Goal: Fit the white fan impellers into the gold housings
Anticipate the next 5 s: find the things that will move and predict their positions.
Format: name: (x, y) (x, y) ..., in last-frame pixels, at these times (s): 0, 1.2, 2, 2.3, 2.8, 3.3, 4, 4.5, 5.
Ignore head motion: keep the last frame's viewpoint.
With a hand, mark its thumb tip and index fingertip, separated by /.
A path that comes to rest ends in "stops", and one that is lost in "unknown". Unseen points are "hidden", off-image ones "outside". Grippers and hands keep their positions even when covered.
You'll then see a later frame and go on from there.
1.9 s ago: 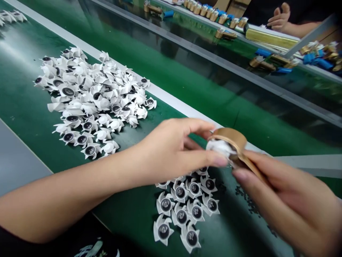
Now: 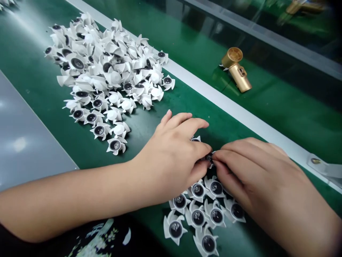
white fan impeller: (216, 188) (216, 188) (216, 188) (217, 189) (220, 189) (220, 189) (236, 197) (250, 204) (247, 208)
left hand: (206, 157)/(208, 157) (207, 171)/(213, 176) (215, 189)/(208, 183) (216, 189)/(209, 181) (214, 187)/(216, 183) (222, 197)/(217, 188) (219, 239)/(205, 233) (256, 226)/(243, 207) (273, 244)/(242, 214)
right hand: (217, 163)/(213, 165) (261, 201)/(251, 192) (227, 199)/(220, 197) (258, 230)/(236, 214) (269, 205)/(264, 199) (287, 205)/(281, 202) (282, 207)/(267, 213) (283, 223)/(275, 224) (263, 223)/(256, 220)

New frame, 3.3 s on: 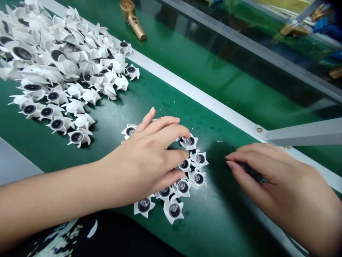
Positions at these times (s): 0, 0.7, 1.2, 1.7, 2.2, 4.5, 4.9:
white fan impeller: (184, 163) (191, 165) (197, 166) (193, 168) (179, 159) (177, 149) (177, 149)
left hand: (182, 168)/(181, 163) (177, 202)/(169, 203) (199, 180)/(193, 170) (207, 189)/(190, 175) (184, 168)/(179, 156) (182, 186)/(181, 176) (174, 201)/(180, 184)
right hand: (232, 164)/(229, 164) (230, 168)/(222, 176) (219, 174)/(213, 176) (209, 180)/(202, 178) (208, 186)/(200, 183) (239, 174)/(238, 170) (217, 174)/(215, 169)

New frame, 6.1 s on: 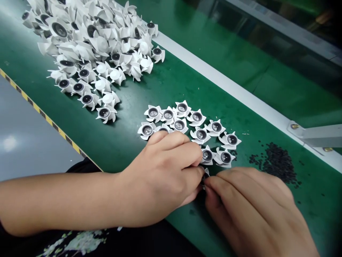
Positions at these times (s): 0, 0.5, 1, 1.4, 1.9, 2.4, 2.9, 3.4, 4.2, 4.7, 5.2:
left hand: (200, 173)/(193, 179) (201, 173)/(199, 175) (200, 181)/(204, 169) (187, 179)/(188, 155) (184, 171)/(184, 160) (185, 170)/(179, 165) (182, 170)/(185, 160) (182, 170)/(186, 159) (172, 142)/(174, 145) (172, 141)/(169, 149) (170, 140)/(176, 144)
right hand: (215, 188)/(208, 192) (216, 190)/(209, 184) unknown

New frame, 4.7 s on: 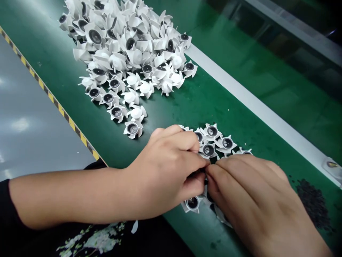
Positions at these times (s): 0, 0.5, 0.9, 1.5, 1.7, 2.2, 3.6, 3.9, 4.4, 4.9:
left hand: (203, 169)/(197, 176) (201, 168)/(206, 172) (202, 167)/(210, 170) (207, 149)/(205, 151) (206, 149)/(203, 153) (205, 147)/(201, 153) unknown

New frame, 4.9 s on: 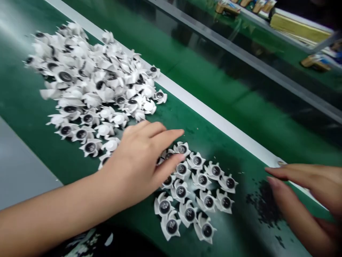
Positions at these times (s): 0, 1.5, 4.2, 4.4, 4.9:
gold fan housing: hidden hidden (288, 128) outside (290, 176)
white fan impeller: hidden hidden (210, 155) hidden (266, 178)
left hand: (177, 153)/(182, 134) (155, 163)/(160, 156) (204, 172)/(213, 157) unknown

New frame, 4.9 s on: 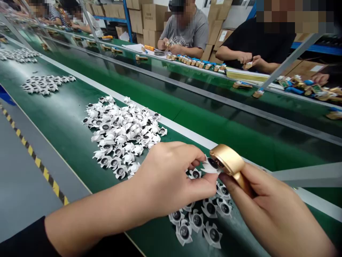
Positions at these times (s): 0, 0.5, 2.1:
gold fan housing: (233, 167) (228, 166) (222, 163)
left hand: (210, 173)/(204, 166) (207, 170)/(204, 162) (207, 170)/(212, 148)
right hand: (222, 177)/(230, 187) (218, 173)/(220, 178) (217, 170)/(215, 166)

